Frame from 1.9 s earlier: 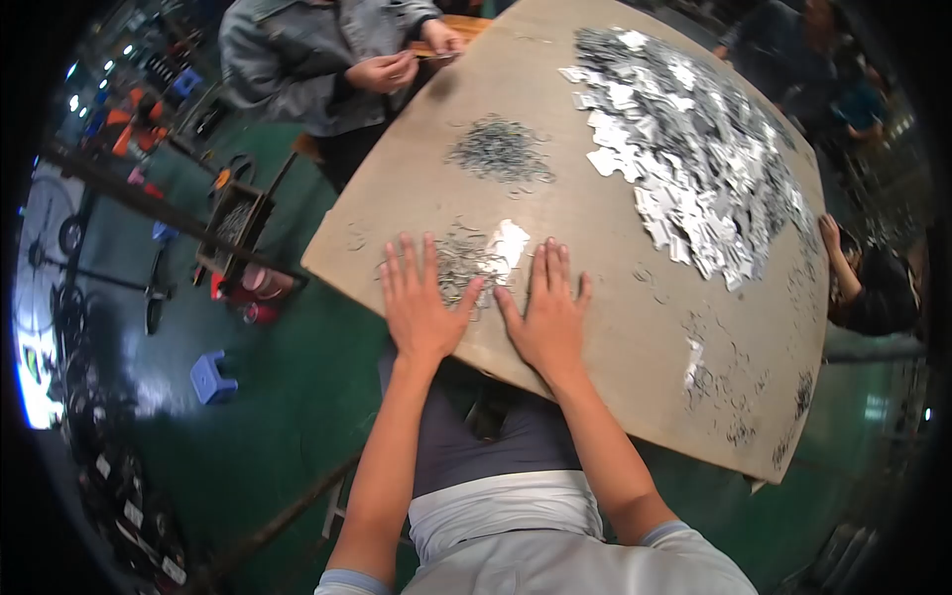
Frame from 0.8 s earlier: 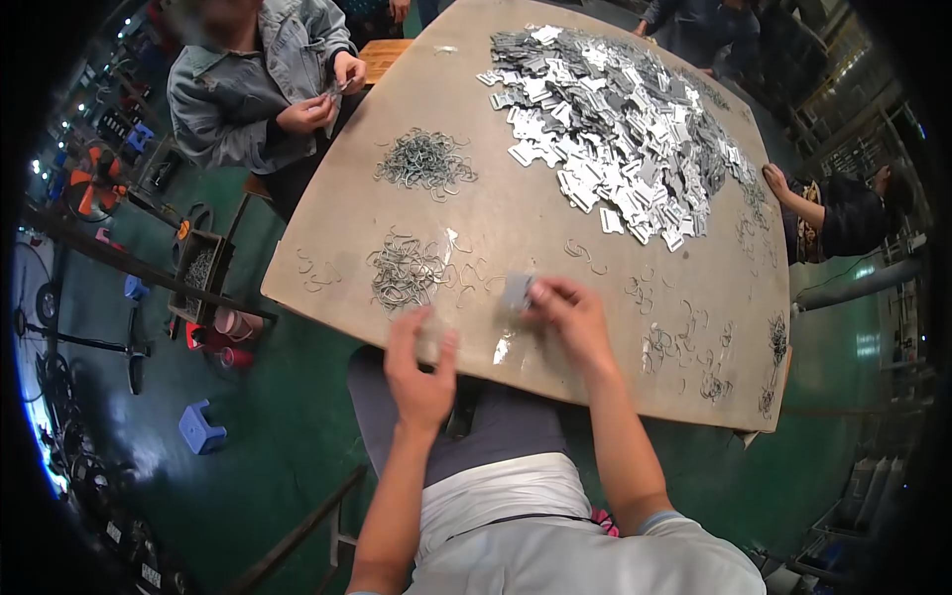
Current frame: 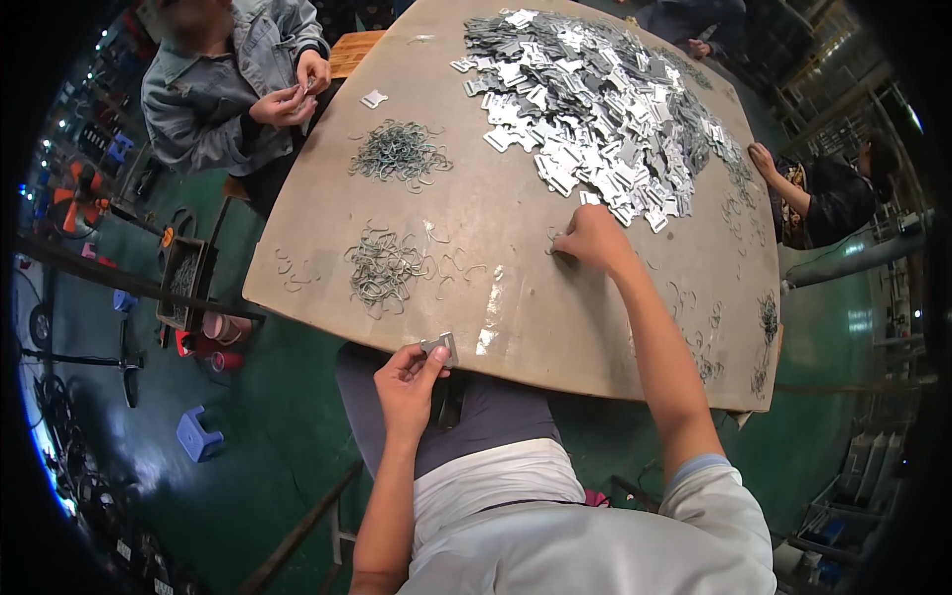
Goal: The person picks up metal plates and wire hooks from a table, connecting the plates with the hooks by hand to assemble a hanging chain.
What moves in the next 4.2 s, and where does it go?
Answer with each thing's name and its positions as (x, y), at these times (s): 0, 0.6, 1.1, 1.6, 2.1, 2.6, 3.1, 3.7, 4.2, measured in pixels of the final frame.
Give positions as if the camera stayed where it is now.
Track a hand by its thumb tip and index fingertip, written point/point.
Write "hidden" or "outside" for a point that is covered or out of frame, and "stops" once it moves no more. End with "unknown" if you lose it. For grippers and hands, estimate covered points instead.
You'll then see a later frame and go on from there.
slotted metal plate: (440, 350) (455, 350) (463, 360) (473, 373) (557, 320) (619, 314) (573, 310) (506, 326) (506, 323)
slotted metal plate: hidden hidden hidden hidden hidden hidden (552, 269) (512, 292) (506, 280)
curved wire hook: (555, 241) (520, 303) (485, 344) (477, 362) (583, 315) (643, 311) (591, 305) (523, 320) (519, 307)
left hand: (441, 349)/(439, 345) (456, 361)/(453, 345) (465, 371)/(463, 357) (482, 379)/(478, 360) (535, 282)/(528, 263) (595, 216)/(579, 192) (550, 256)/(545, 244) (501, 300)/(494, 268) (496, 293)/(493, 268)
right hand: (565, 240)/(576, 239) (530, 302)/(521, 296) (496, 346)/(490, 342) (490, 364)/(483, 356) (574, 330)/(575, 317) (631, 325)/(632, 316) (583, 321)/(581, 312) (521, 335)/(521, 326) (519, 321)/(519, 312)

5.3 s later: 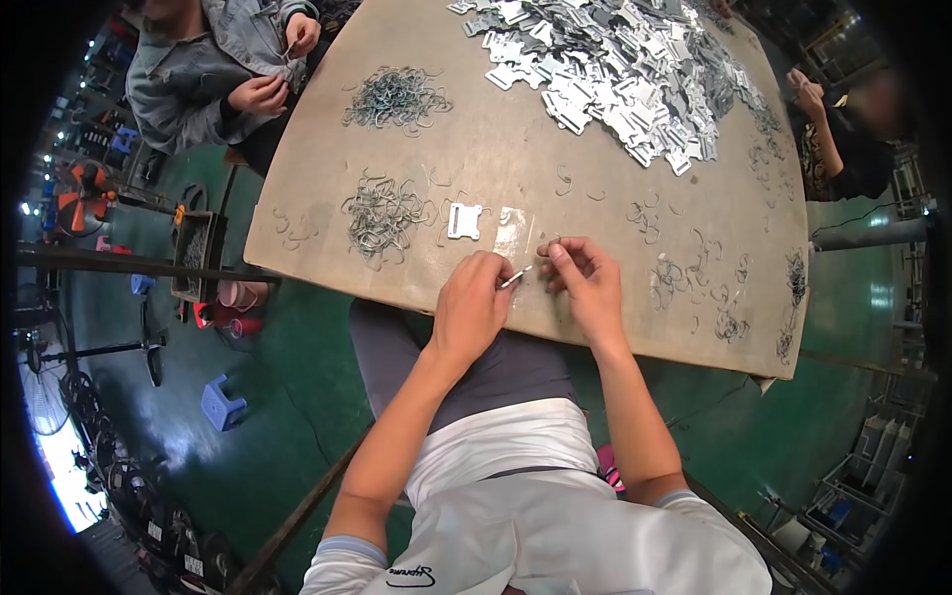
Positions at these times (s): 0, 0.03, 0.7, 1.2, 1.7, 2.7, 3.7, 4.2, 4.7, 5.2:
slotted metal plate: (515, 278) (518, 279) (512, 291) (504, 293) (504, 301) (512, 293) (513, 283) (527, 254) (510, 258) (492, 266)
curved wire hook: (544, 247) (545, 245) (537, 245) (528, 275) (535, 278) (531, 272) (534, 258) (549, 251) (534, 244) (504, 251)
left hand: (513, 293)/(507, 276) (512, 292)/(510, 276) (517, 297)/(506, 269) (520, 308)/(518, 292) (513, 311)/(503, 299) (518, 302)/(508, 294) (512, 297)/(510, 282) (487, 240)/(461, 223) (473, 220)/(462, 214) (469, 243)/(458, 225)
right hand: (555, 246)/(550, 245) (556, 244)/(550, 245) (547, 256)/(547, 247) (535, 286)/(531, 277) (539, 292)/(538, 286) (535, 288)/(532, 279) (541, 267)/(535, 259) (540, 272)/(546, 257) (530, 262)/(532, 248) (506, 268)/(508, 253)

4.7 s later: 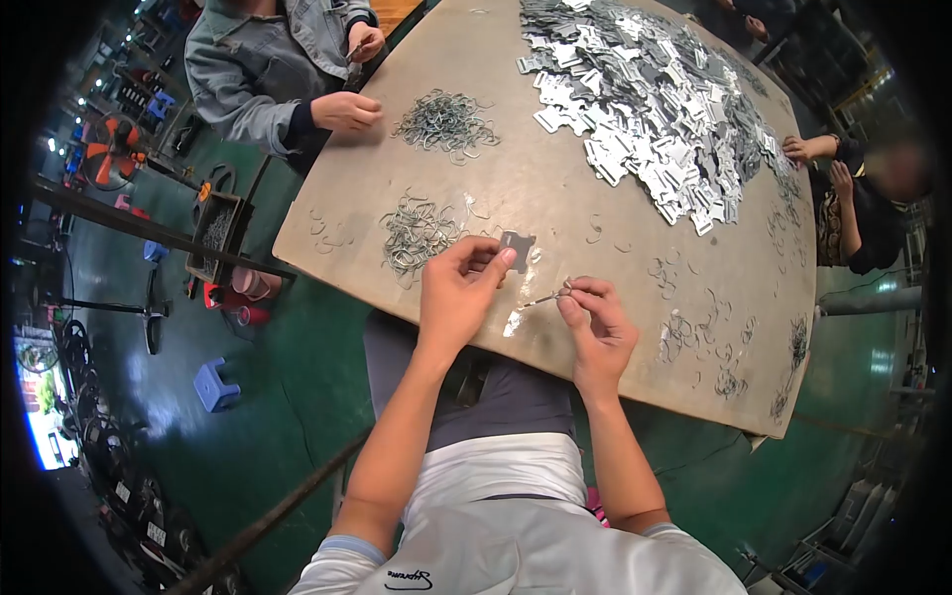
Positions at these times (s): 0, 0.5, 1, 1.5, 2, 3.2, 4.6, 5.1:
slotted metal plate: (541, 299) (526, 304) (517, 306) (517, 315) (517, 301) (492, 325) (490, 340) (498, 325)
slotted metal plate: (515, 250) (520, 267) (522, 274) (509, 272) (497, 278) (481, 279) (498, 291) (503, 290)
curved wire hook: (565, 289) (538, 292) (523, 296) (523, 299) (510, 293) (488, 305) (500, 319) (506, 313)
left hand: (510, 258)/(500, 250) (512, 282)/(503, 262) (509, 288)/(507, 266) (498, 286)/(493, 264) (487, 291)/(478, 269) (470, 294)/(464, 272) (487, 299)/(490, 283) (490, 295)/(485, 280)
right hand: (559, 305)/(563, 292) (538, 308)/(542, 294) (524, 314)/(530, 303) (523, 315)/(531, 296) (556, 289)/(566, 275) (494, 318)/(497, 301) (502, 334)/(505, 325) (498, 332)/(511, 308)

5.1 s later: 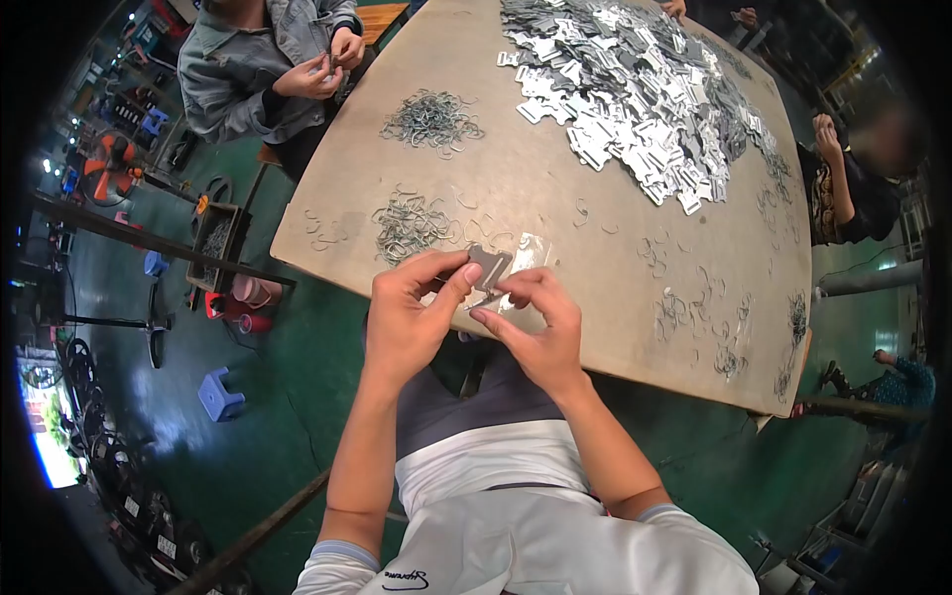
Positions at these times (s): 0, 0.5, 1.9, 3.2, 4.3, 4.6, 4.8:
slotted metal plate: (485, 302) (479, 303) (473, 256) hidden (592, 242) (600, 241) (547, 250)
slotted metal plate: (488, 268) (461, 262) (475, 233) (544, 224) (622, 230) (615, 225) (576, 233)
slotted metal plate: hidden hidden hidden hidden (592, 152) (546, 161) (531, 176)
curved wire hook: hidden hidden (538, 215) (557, 217) (644, 222) (627, 218) (598, 223)
left hand: (474, 272)/(470, 259) (451, 267)/(444, 253) (466, 244)/(462, 228) (521, 253)/(531, 224) (605, 161)/(590, 152) (552, 162)/(544, 160) (537, 188)/(530, 182)
right hand: (486, 310)/(497, 286) (578, 281)/(597, 255) (542, 216)/(544, 204) (550, 230)/(552, 224) (641, 233)/(642, 228) (618, 232)/(622, 226) (591, 233)/(596, 227)

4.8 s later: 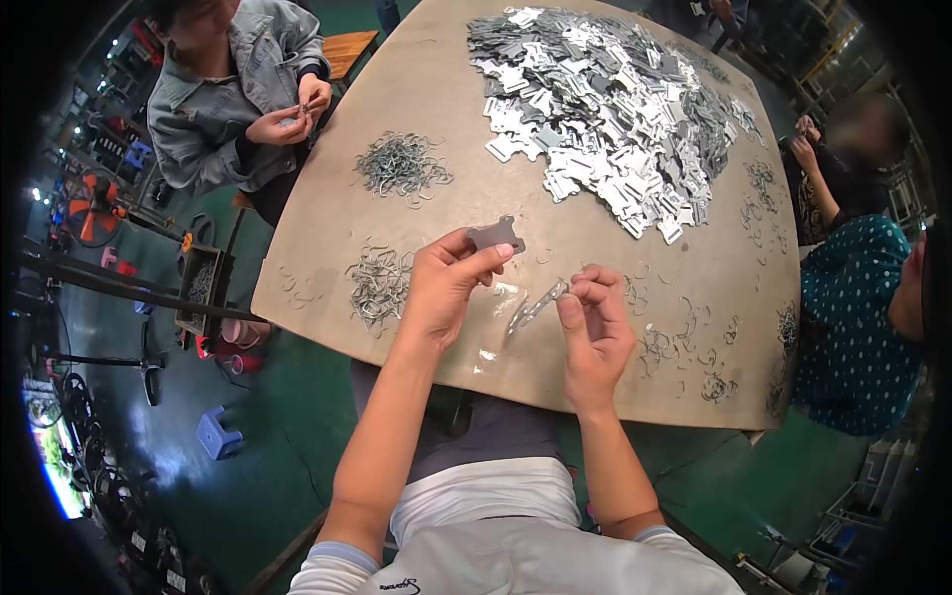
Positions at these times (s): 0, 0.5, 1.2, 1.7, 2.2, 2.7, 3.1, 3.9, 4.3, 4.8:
slotted metal plate: (515, 321) (490, 331) (499, 317) (479, 310) (391, 371) (405, 348) (407, 350) (405, 344) (387, 362) (420, 346)
slotted metal plate: (544, 300) (497, 316) (490, 305) (453, 300) (376, 351) (386, 339) (381, 346) (389, 342) (380, 346) (412, 335)
slotted metal plate: (497, 237) (477, 269) (472, 268) (414, 270) (342, 310) (344, 308) (333, 321) (355, 320) (358, 317) (395, 297)
curved wire hook: (567, 289) (511, 301) (491, 293) (432, 295) (365, 337) (371, 332) (362, 343) (376, 341) (376, 338) hidden
curved wire hook: hidden hidden hidden hidden hidden hidden hidden (438, 285) (469, 266) (395, 276)
left hand: (504, 250)/(497, 242) (473, 281)/(473, 274) (468, 281)/(463, 268) (409, 281)/(404, 269) (338, 320)/(332, 305) (341, 319)/(337, 305) (326, 331)/(323, 319) (351, 328)/(346, 317) (352, 324)/(349, 319) (400, 314)/(399, 297)
right hand: (559, 300)/(565, 292) (511, 318)/(518, 308) (537, 297)/(529, 292) (520, 294)/(536, 273) (614, 222)/(618, 222) (548, 257)/(550, 241) (453, 283)/(448, 272) (455, 288)/(459, 276) (477, 268)/(470, 261) (404, 296)/(400, 289)

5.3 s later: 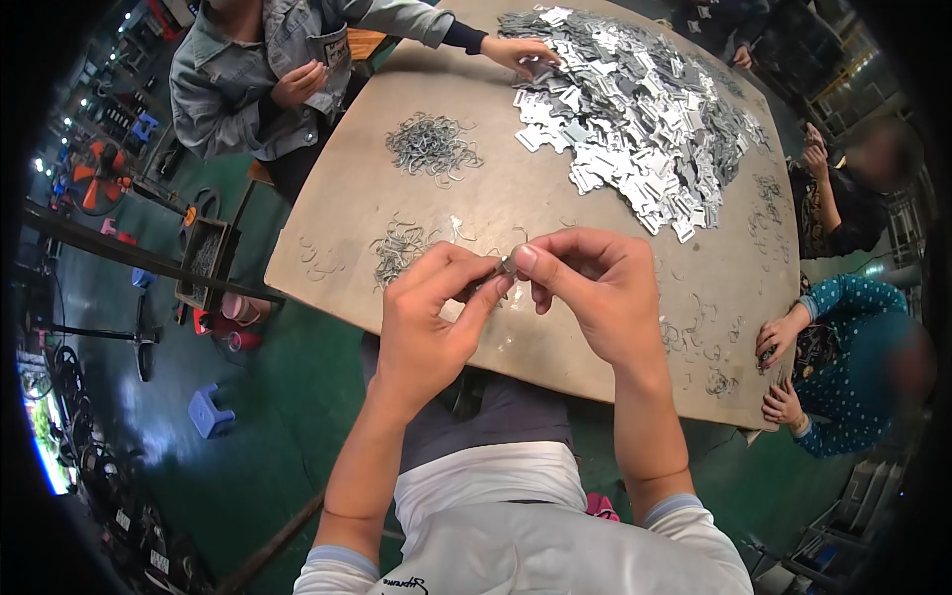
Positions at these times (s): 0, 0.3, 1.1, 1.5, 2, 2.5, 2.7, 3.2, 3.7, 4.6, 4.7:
slotted metal plate: hidden hidden (585, 298) (556, 295) (507, 340) (511, 341) (512, 342) (521, 272) (501, 282) (426, 323) (427, 328)
slotted metal plate: hidden hidden (605, 285) (564, 286) (521, 317) (517, 316) (520, 312) (513, 254) (485, 265) (419, 304) (417, 310)
slotted metal plate: (501, 271) (544, 276) (629, 273) (580, 273) (536, 295) (515, 295) (513, 288) (500, 224) (464, 229) (399, 276) (399, 282)
slotted metal plate: hidden hidden (535, 134) (505, 208) (502, 226) (517, 233) (518, 226) (464, 150) (409, 155) (339, 220) (343, 218)
curved wire hook: (515, 254) (553, 259) (652, 262) (603, 254) (566, 268) (543, 264) (538, 258) (487, 197) (445, 202) (377, 256) (380, 258)
left hand: (500, 283)/(500, 264) (536, 292)/(543, 268) (538, 138)/(527, 131) (502, 218)/(499, 194) (490, 229)/(483, 214) (504, 228)/(499, 212) (507, 226)/(503, 200) (453, 149)/(447, 112) (384, 155)/(382, 132) (314, 226)/(306, 198) (322, 227)/(312, 195)
right hand: (526, 252)/(516, 256) (568, 260)/(562, 258) (644, 280)/(647, 272) (598, 274)/(601, 265) (563, 286)/(563, 276) (538, 286)/(536, 276) (533, 280)/(531, 271) (550, 251)/(555, 246) (579, 198)/(597, 188) (464, 237)/(471, 229) (464, 236)/(473, 224)

